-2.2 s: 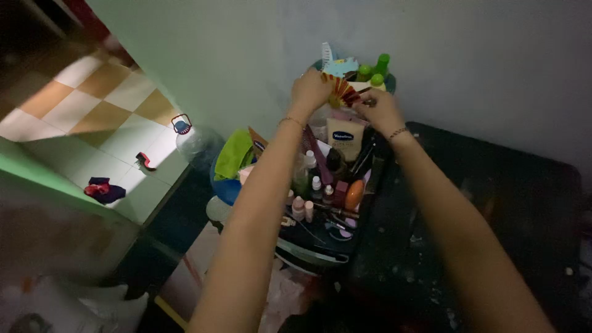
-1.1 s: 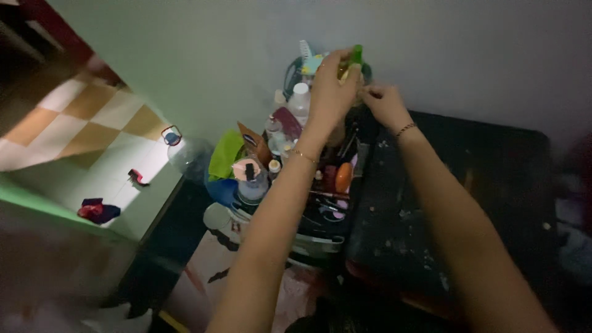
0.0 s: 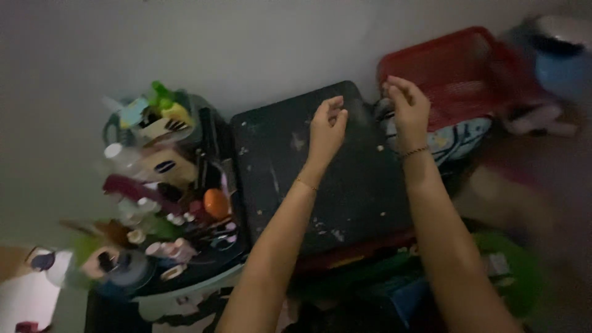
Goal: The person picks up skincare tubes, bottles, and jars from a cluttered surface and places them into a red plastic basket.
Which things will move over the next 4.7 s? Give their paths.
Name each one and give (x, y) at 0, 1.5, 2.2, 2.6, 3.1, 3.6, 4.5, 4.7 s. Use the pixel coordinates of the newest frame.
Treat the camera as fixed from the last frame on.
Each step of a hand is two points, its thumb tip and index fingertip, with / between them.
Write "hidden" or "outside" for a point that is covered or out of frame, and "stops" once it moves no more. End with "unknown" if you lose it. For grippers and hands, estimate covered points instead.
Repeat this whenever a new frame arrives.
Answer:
red plastic basket: (449, 79) (464, 60) (378, 60) (314, 97) (299, 116) (298, 118) (287, 118) (287, 118)
left hand: (346, 110)/(342, 97) (406, 108)/(400, 97) (305, 111)/(297, 96) (249, 141)/(244, 133) (238, 160)/(234, 153) (237, 160)/(235, 153) (221, 170)/(211, 158) (189, 190)/(177, 175)
right hand: (393, 88)/(390, 79) (473, 102)/(470, 100) (453, 74)/(459, 52) (386, 101)/(385, 83) (365, 114)/(367, 97) (362, 115)/(368, 99) (365, 101)/(367, 86) (321, 109)/(318, 88)

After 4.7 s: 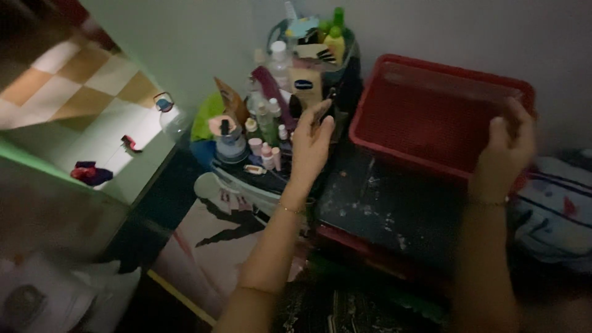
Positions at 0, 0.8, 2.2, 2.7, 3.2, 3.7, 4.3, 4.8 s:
clear bottle with white cap: (280, 65) (280, 65) (279, 43) (279, 23) (338, 27) (404, 31) (408, 55) (409, 57)
left hand: (330, 118)/(328, 101) (271, 48)/(260, 29) (279, 17)/(275, 8) outside unknown
right hand: (499, 118)/(511, 96) (296, 50)/(300, 24) (278, 23)/(283, 12) outside unknown

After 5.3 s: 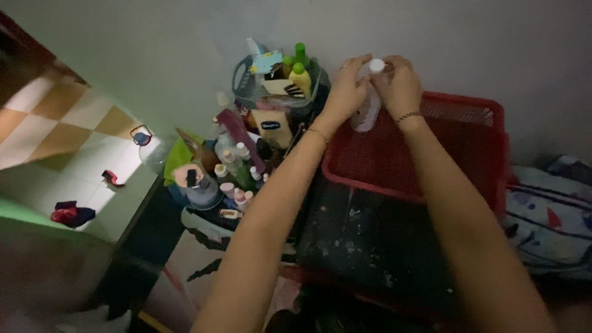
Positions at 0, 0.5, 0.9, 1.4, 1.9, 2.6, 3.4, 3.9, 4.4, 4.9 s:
pink skincare tube: (266, 106) (266, 106) (265, 105) (264, 104) (263, 102) (265, 75) (374, 88) (369, 119) (363, 117) (364, 117)
left hand: (364, 78)/(369, 56) (311, 85)/(310, 66) (249, 105)/(247, 90) (246, 112)/(254, 101) (247, 113)/(253, 103) (246, 98)/(246, 82) (348, 112)/(348, 93) (360, 141)/(354, 123) stops
right hand: (373, 73)/(384, 63) (376, 66)/(389, 53) (296, 99)/(298, 86) (279, 106)/(278, 96) (278, 102)/(278, 96) (289, 60)/(292, 55) (411, 63)/(412, 62) (390, 111)/(390, 105) (383, 111)/(383, 105) (381, 111)/(386, 103)

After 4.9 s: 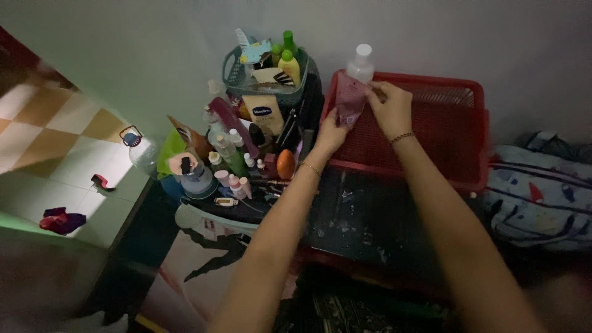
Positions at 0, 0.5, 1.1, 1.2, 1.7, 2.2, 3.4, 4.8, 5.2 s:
pink skincare tube: (351, 99) (351, 96) (357, 90) stops
beige Vaseline tube: (264, 114) (264, 114) (264, 114) (263, 113) (260, 107) (261, 102) (344, 94) (352, 109) (350, 107)
left hand: (351, 121)/(341, 106) (350, 120)/(340, 102) (285, 92)/(276, 74) (263, 91)/(253, 73) (249, 106)/(239, 88) (251, 103)/(239, 85) (328, 105)/(322, 83) (341, 124)/(338, 105) (325, 129)/(323, 108)
right hand: (367, 90)/(371, 82) (369, 91)/(375, 79) (305, 86)/(308, 70) (288, 96)/(291, 79) (270, 105)/(272, 95) (271, 96)/(271, 86) (359, 87)/(366, 77) (366, 112)/(368, 103) (369, 112)/(373, 101)

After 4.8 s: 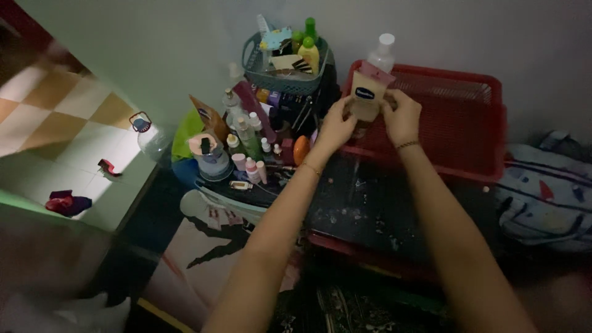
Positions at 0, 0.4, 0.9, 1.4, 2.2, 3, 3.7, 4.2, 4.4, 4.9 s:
purple comb: (253, 106) (253, 106) (253, 106) (245, 114) (247, 114) (293, 83) (475, 110) (483, 125) (481, 128) (477, 133)
left hand: (356, 113)/(354, 94) (342, 117)/(341, 96) (290, 146)/(286, 132) (269, 154)/(262, 142) (272, 156)/(265, 140) (302, 134)/(300, 118) (447, 150)/(452, 134) (461, 146)/(462, 142) (457, 150)/(464, 156) (438, 158)/(450, 150)
right hand: (383, 101)/(385, 92) (386, 101)/(390, 91) (317, 125)/(317, 119) (274, 136)/(277, 137) (271, 138)/(273, 143) (312, 131)/(309, 133) (463, 134)/(470, 128) (478, 149)/(477, 151) (475, 158)/(471, 159) (468, 161)/(463, 163)

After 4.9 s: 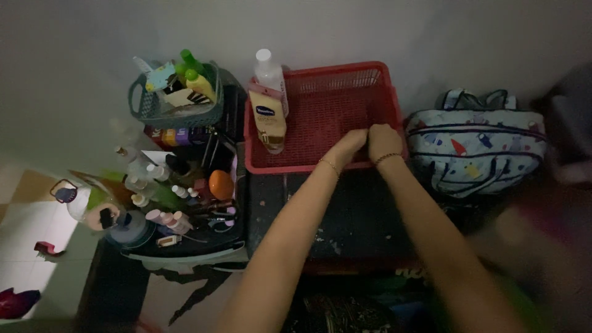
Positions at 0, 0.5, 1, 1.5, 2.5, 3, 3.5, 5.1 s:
translucent spray bottle: (128, 135) (128, 135) (128, 135) (128, 135) (121, 128) (117, 124) (132, 123) (207, 68)
left hand: (354, 139)/(364, 128) (376, 133)/(381, 135) (369, 134)/(380, 127) (303, 99)/(303, 84) (61, 134)/(49, 120) (96, 110)/(83, 100) (117, 109)/(114, 105) (197, 52)/(167, 22)
right hand: (377, 136)/(375, 139) (380, 137)/(379, 139) (382, 132)/(380, 137) (311, 104)/(313, 96) (123, 116)/(120, 105) (109, 107)/(109, 94) (114, 109)/(115, 102) unknown

